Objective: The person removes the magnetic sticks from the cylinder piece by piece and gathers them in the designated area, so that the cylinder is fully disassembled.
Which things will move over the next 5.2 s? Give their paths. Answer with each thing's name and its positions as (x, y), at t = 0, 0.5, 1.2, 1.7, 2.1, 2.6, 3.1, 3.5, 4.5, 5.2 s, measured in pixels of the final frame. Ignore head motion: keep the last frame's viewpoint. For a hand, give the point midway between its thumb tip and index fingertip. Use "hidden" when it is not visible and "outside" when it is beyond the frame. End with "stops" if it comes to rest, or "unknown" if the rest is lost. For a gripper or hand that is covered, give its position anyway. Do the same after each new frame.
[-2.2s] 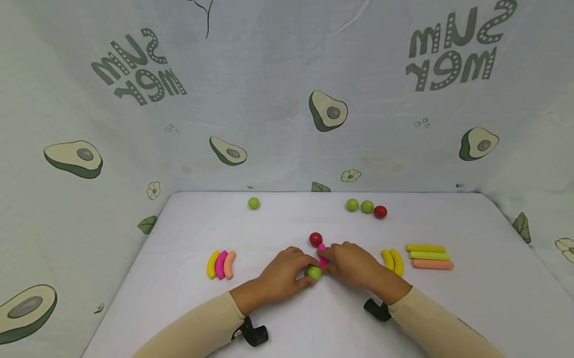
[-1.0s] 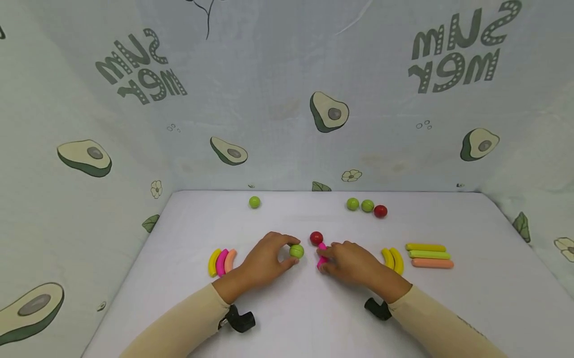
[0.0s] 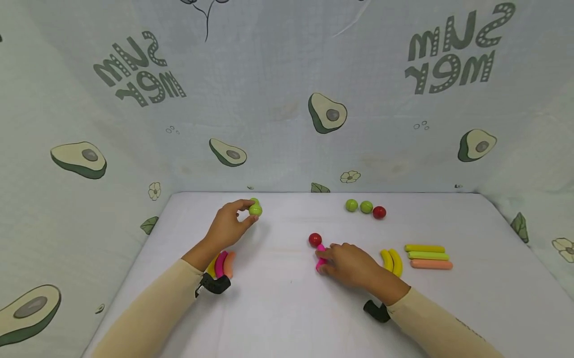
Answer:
green magnetic ball: (256, 210) (244, 203) (236, 203) stops
left hand: (266, 212) (254, 205) (245, 204) (246, 205) (247, 204) (247, 203) (248, 197) (284, 217) (328, 242) (327, 243)

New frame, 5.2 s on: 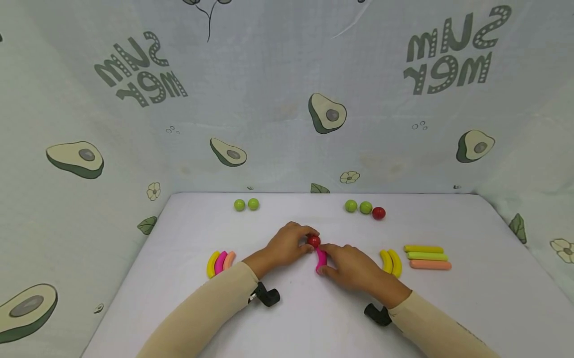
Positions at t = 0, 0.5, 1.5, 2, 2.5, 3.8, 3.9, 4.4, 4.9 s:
red magnetic ball: (314, 241) (312, 240) (286, 214) (264, 202) (244, 197) (226, 205) stops
magenta curved magnetic stick: (322, 260) (322, 260) (322, 261) (322, 261) (322, 261) (322, 262) (322, 261) (322, 267) (321, 272)
left hand: (327, 243) (324, 241) (298, 215) (275, 203) (255, 198) (234, 207) stops
right hand: (332, 263) (331, 264) (330, 265) (330, 265) (330, 265) (330, 266) (330, 265) (330, 271) (329, 276)

